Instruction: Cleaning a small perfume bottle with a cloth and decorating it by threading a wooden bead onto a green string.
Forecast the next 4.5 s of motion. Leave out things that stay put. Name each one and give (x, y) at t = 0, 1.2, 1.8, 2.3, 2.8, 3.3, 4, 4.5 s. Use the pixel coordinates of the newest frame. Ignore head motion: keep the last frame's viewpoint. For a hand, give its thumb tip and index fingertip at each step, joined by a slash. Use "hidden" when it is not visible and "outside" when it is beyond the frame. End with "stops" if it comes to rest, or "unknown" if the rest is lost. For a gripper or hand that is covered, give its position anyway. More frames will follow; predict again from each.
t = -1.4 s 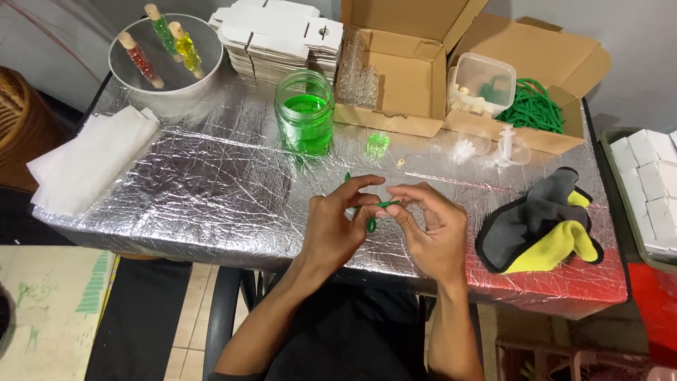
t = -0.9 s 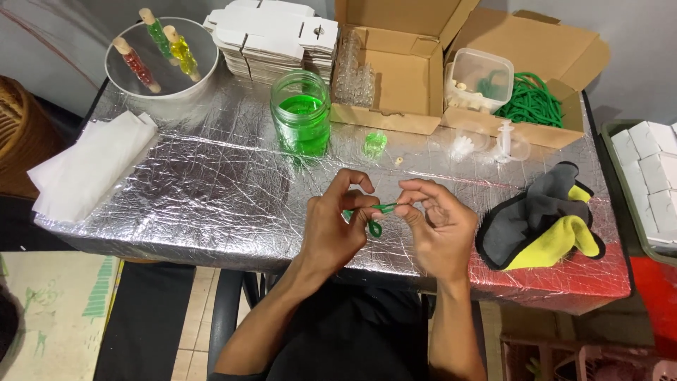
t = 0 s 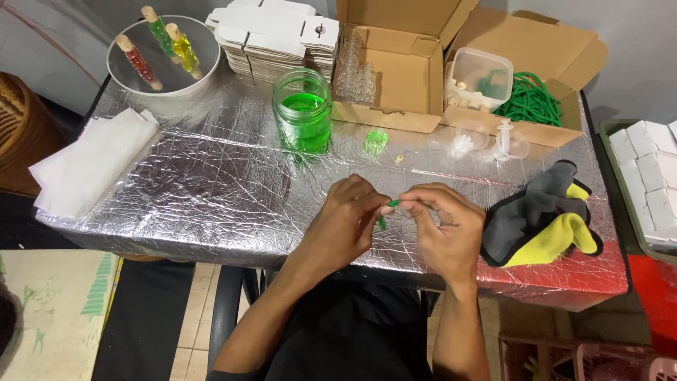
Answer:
green string: (389, 206) (380, 191) (371, 207) (375, 196) (373, 185) (371, 187) (358, 196) (361, 198)
wooden bead cap: hidden (358, 188) (352, 195) (349, 189) (322, 172) (309, 170) (288, 173) hidden
left hand: (384, 209)/(393, 207) (365, 197)/(365, 183) (363, 203)/(363, 195) (357, 195)/(360, 181) (323, 173)/(334, 164) (305, 168)/(318, 174) (331, 207)/(356, 183) (315, 195)/(324, 170)
right hand: (409, 196)/(403, 195) (394, 199)/(379, 176) (371, 194)/(363, 196) (367, 202)/(359, 188) (420, 199)/(410, 188) (427, 199)/(416, 189) (385, 201)/(381, 201) (424, 206)/(418, 210)

